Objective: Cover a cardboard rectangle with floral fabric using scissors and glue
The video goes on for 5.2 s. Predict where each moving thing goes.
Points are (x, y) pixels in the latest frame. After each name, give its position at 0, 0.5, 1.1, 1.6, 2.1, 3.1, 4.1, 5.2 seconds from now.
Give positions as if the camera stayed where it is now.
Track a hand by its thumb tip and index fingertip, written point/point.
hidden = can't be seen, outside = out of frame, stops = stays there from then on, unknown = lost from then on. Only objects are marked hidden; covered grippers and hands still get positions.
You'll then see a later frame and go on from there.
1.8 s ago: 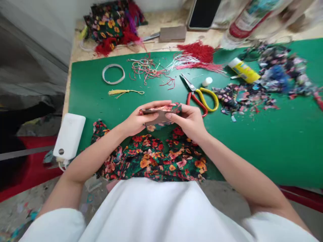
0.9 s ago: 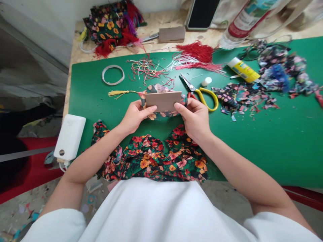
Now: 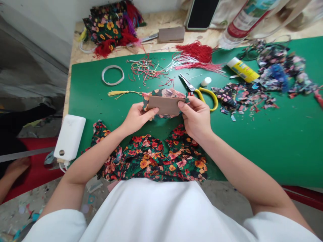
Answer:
cardboard rectangle on floral fabric: (165, 105) (164, 105) (161, 111) (161, 110) (163, 106) (162, 102) (164, 109) (164, 107)
left hand: (163, 109)/(157, 111) (161, 108)/(154, 112) (151, 100)/(151, 106) (152, 99)/(150, 104) (156, 105)/(154, 102) (155, 103)/(152, 102) (157, 108)/(155, 101) (154, 101)/(149, 103)
right hand: (178, 103)/(179, 99) (177, 103)/(180, 105) (172, 105)/(177, 108) (173, 106)/(177, 105) (174, 105)/(179, 109) (169, 107)/(175, 107) (162, 117)/(167, 114) (160, 121)/(163, 121)

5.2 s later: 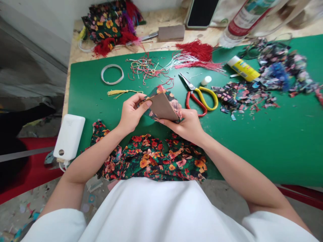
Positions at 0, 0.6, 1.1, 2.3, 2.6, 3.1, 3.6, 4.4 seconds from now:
cardboard rectangle on floral fabric: (163, 106) (161, 105) (160, 106) (160, 101) (152, 111) (147, 105) (147, 103) (153, 108)
red and yellow handled scissors: (194, 89) (194, 89) (194, 89) (194, 89) (194, 89) (194, 90) (194, 92) (188, 107)
left hand: (153, 101)/(148, 102) (151, 97)/(149, 96) (152, 98)/(148, 100) (156, 103)/(147, 107) (160, 105)/(163, 94) (147, 93)/(146, 95) (152, 100)/(151, 94) (157, 103)/(160, 99)
right hand: (160, 121)/(163, 120) (166, 114)/(172, 123) (166, 115)/(172, 123) (170, 105)/(176, 112) (161, 116)/(169, 120) (198, 101)/(204, 94) (197, 106)/(198, 96) (170, 112)/(187, 107)

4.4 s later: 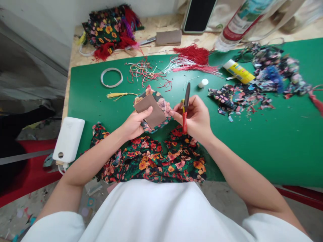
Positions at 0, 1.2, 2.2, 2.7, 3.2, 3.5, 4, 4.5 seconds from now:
cardboard rectangle on floral fabric: (151, 110) (145, 107) (150, 112) (150, 113) (151, 114) (157, 124) (160, 126) (160, 129)
red and yellow handled scissors: (185, 109) (177, 117) (175, 122) (174, 121) (191, 112) (204, 105) (196, 108) (200, 108)
left hand: (155, 105)/(158, 102) (147, 100)/(150, 90) (152, 107)/(158, 101) (154, 107)/(157, 99) (157, 110)/(159, 104) (164, 123)/(168, 115) (164, 121)/(167, 118) (161, 117)/(161, 115)
right hand: (168, 114)/(184, 109) (164, 126)/(182, 121) (163, 125)/(176, 128) (164, 122)/(173, 129) unknown

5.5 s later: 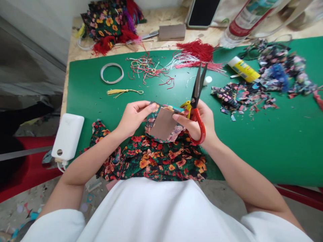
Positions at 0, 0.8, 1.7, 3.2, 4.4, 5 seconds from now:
cardboard rectangle on floral fabric: (164, 124) (175, 110) (157, 111) (140, 102) (137, 100) (137, 99)
red and yellow handled scissors: (194, 105) (218, 92) (202, 106) (178, 111) stops
left hand: (160, 103)/(158, 108) (167, 121)/(160, 117) (159, 116)/(161, 113) (140, 89)/(145, 86) (132, 87)/(136, 84) (131, 85)/(137, 82)
right hand: (170, 114)/(186, 112) (190, 97)/(199, 104) (170, 117)/(181, 112) (166, 117)/(181, 115) (168, 117)/(190, 122) (168, 117)/(189, 123)

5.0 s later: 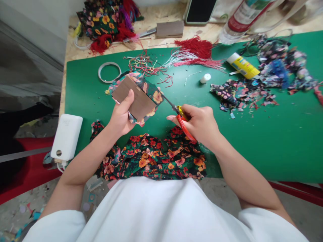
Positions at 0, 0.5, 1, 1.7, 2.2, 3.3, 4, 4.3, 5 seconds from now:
cardboard rectangle on floral fabric: (135, 98) (136, 99) (139, 102) (140, 102) (141, 103) (138, 101) (144, 105) stops
red and yellow handled scissors: (177, 110) (177, 111) (176, 110) (176, 111) (176, 113) (177, 113) (177, 112) (177, 112) (183, 107)
left hand: (128, 84)/(135, 81) (131, 85)/(138, 84) (138, 89)/(141, 87) (139, 89)/(141, 86) (144, 92)/(146, 90) (135, 89)/(139, 86) (147, 96)/(145, 93) (146, 97)/(147, 93) (145, 93)/(150, 92)
right hand: (167, 116)/(188, 122) (165, 118)/(186, 119) (164, 119)/(183, 117) (166, 115)/(187, 118) (165, 120)/(183, 120) (163, 121)/(179, 117) (165, 117)/(179, 118) (166, 116)/(181, 120) (170, 110)/(186, 118)

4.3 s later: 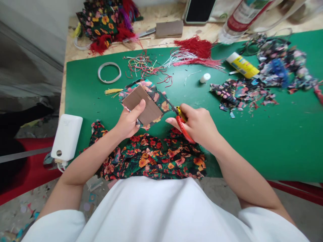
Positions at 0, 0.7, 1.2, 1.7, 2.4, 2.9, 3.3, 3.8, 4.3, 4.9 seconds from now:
cardboard rectangle on floral fabric: (143, 104) (142, 103) (151, 111) (153, 112) (153, 113) (156, 113) (155, 114) (157, 116) (157, 118) (158, 115)
red and yellow handled scissors: (177, 112) (182, 107) (186, 108) (186, 109) (183, 114) (190, 100) (175, 109) (173, 108) stops
left hand: (146, 97)/(146, 93) (145, 93)/(149, 92) (156, 104)/(158, 104) (154, 105)/(155, 99) (156, 102)/(157, 104) (151, 98)/(152, 99) (152, 99)/(151, 100) (155, 102)/(156, 102) (158, 105)/(160, 103) (156, 102)/(157, 103)
right hand: (165, 115)/(180, 120) (170, 110)/(186, 118) (166, 115)/(180, 114) (171, 113)/(179, 116) (163, 121)/(178, 119) (173, 104)/(186, 110) (173, 115)/(178, 108) (174, 113)/(171, 108) (160, 126)/(173, 129) (161, 125)/(172, 128)

